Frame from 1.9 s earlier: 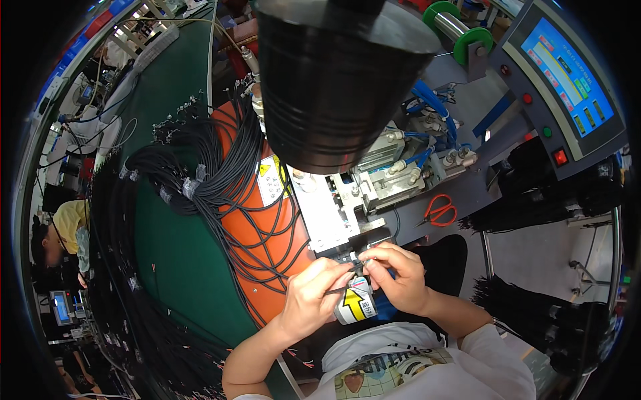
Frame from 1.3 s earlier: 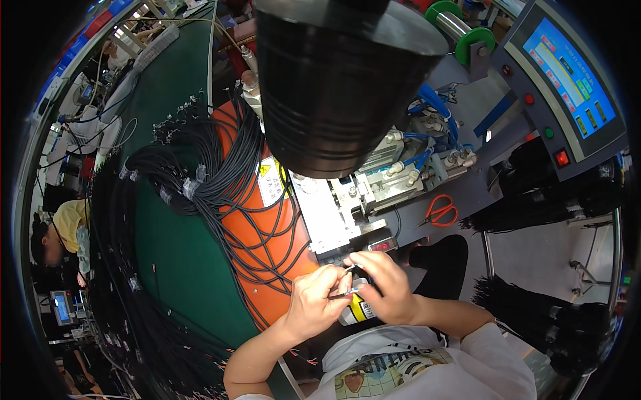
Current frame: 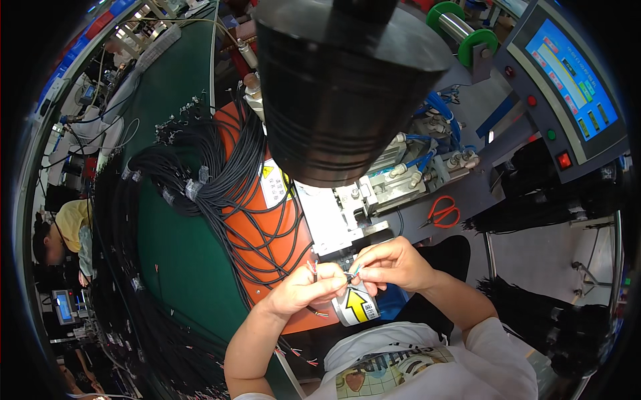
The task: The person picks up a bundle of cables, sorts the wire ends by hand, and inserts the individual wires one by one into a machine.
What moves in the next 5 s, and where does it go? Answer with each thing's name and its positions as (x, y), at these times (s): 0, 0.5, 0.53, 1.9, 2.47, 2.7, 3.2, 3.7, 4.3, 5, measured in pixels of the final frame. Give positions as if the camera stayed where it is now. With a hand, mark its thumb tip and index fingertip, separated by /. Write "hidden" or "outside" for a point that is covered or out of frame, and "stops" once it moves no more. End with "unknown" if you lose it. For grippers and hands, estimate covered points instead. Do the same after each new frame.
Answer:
bundle of black cables: (250, 258) (251, 257) (252, 257) (251, 262) (247, 260) (241, 265) (261, 244) (272, 236) (256, 268) (252, 259)
left hand: (340, 279)/(339, 293) (347, 275)/(347, 287) (346, 275)/(347, 281) (344, 290)/(355, 260) (310, 287)/(321, 268) (292, 309)/(305, 292) (350, 295)/(354, 278) (381, 282)/(376, 278) (362, 285)/(362, 270) (361, 287)/(349, 278)
right hand: (362, 277)/(353, 275) (362, 269)/(364, 266) (363, 267)/(364, 264) (365, 256)/(363, 246) (372, 253)/(373, 252) (368, 266)/(368, 260) (379, 276)/(377, 268) (395, 240)/(394, 243) (373, 263)/(371, 250) (356, 285)/(348, 267)

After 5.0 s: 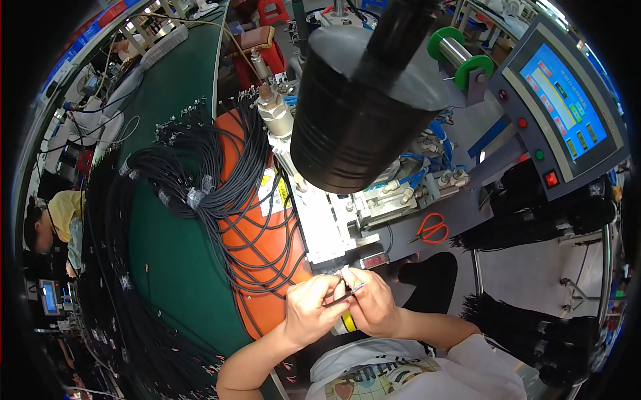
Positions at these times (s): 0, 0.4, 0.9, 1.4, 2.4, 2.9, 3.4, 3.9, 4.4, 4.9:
left hand: (350, 297)/(340, 287) (347, 297)/(345, 283) (352, 300)/(345, 289) (333, 301)/(347, 273) (312, 295)/(320, 277) (338, 303)/(340, 289) (346, 296)/(340, 296) (345, 292)/(341, 293) (332, 294)/(338, 269) (337, 298)/(347, 271)
right hand: (346, 294)/(340, 276) (360, 281)/(348, 271) (356, 281)/(357, 276) (355, 272)/(360, 270) (356, 267)/(358, 263) (356, 285)/(349, 275) (351, 296)/(348, 271) (361, 278)/(348, 273) (354, 273)/(360, 271) (354, 275)/(357, 270)

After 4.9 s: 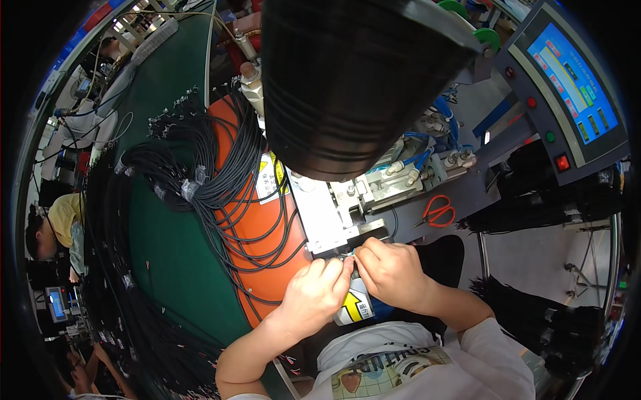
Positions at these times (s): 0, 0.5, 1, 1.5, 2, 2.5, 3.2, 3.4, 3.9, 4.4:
bundle of black cables: (236, 255) (237, 255) (230, 243) (219, 253) (243, 251) (249, 246) stops
left hand: (341, 287)/(351, 259) (339, 284)/(349, 256) (242, 294)/(202, 260) (227, 288)/(232, 283) (319, 322)/(324, 300) (342, 288)/(339, 283) (343, 285)/(347, 273) (346, 285)/(340, 285) stops
right hand: (358, 263)/(362, 257) (359, 255)/(362, 251) (368, 263)/(367, 258) (321, 348)/(309, 332) (326, 314)/(320, 339) (361, 277)/(349, 266) (353, 278)/(355, 269) (348, 284)/(345, 267) (361, 275)/(349, 268) (359, 274)/(355, 269)

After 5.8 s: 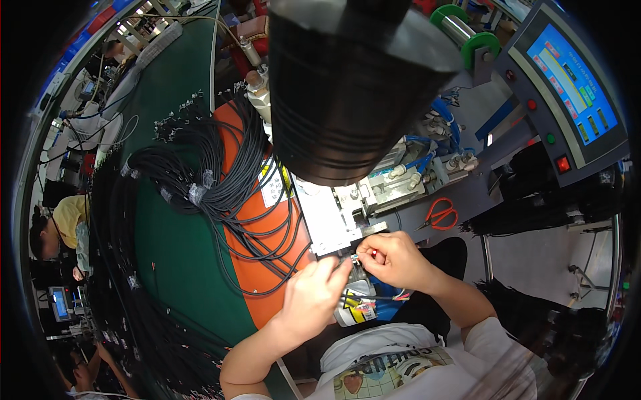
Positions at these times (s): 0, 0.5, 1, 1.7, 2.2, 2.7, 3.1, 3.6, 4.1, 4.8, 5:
left hand: (337, 287)/(348, 262) (339, 295)/(339, 276) (345, 281)/(347, 267) (351, 285)/(348, 282) (351, 290)/(347, 291) (340, 285)/(347, 261) (340, 292)/(353, 262) (342, 290)/(352, 261) (343, 291)/(352, 263) (310, 277)/(306, 264) (339, 291)/(337, 281)
right hand: (362, 258)/(363, 252) (366, 284)/(362, 256) (368, 268)/(358, 256) (365, 277)/(351, 269) (365, 279)/(355, 275) (362, 264)/(368, 263) (364, 263)/(364, 257) (366, 259)/(364, 256) (362, 260)/(364, 255) (358, 295)/(349, 278) (356, 283)/(348, 266)

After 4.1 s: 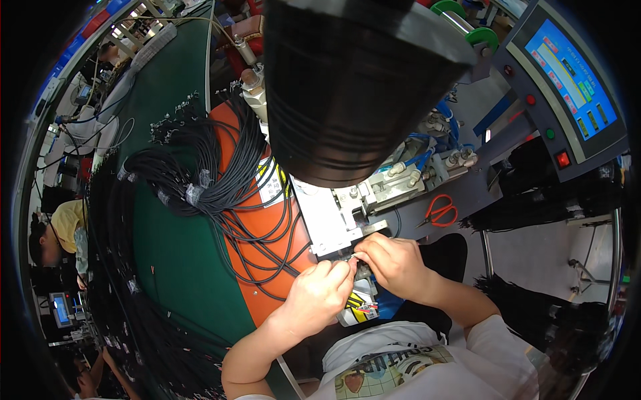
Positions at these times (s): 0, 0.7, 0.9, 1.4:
left hand: (343, 290)/(352, 262) (310, 277)/(306, 264) (340, 290)/(337, 280) (344, 277)/(344, 266)
right hand: (361, 258)/(363, 253) (358, 294)/(349, 276) (356, 281)/(348, 264) (359, 270)/(352, 264)

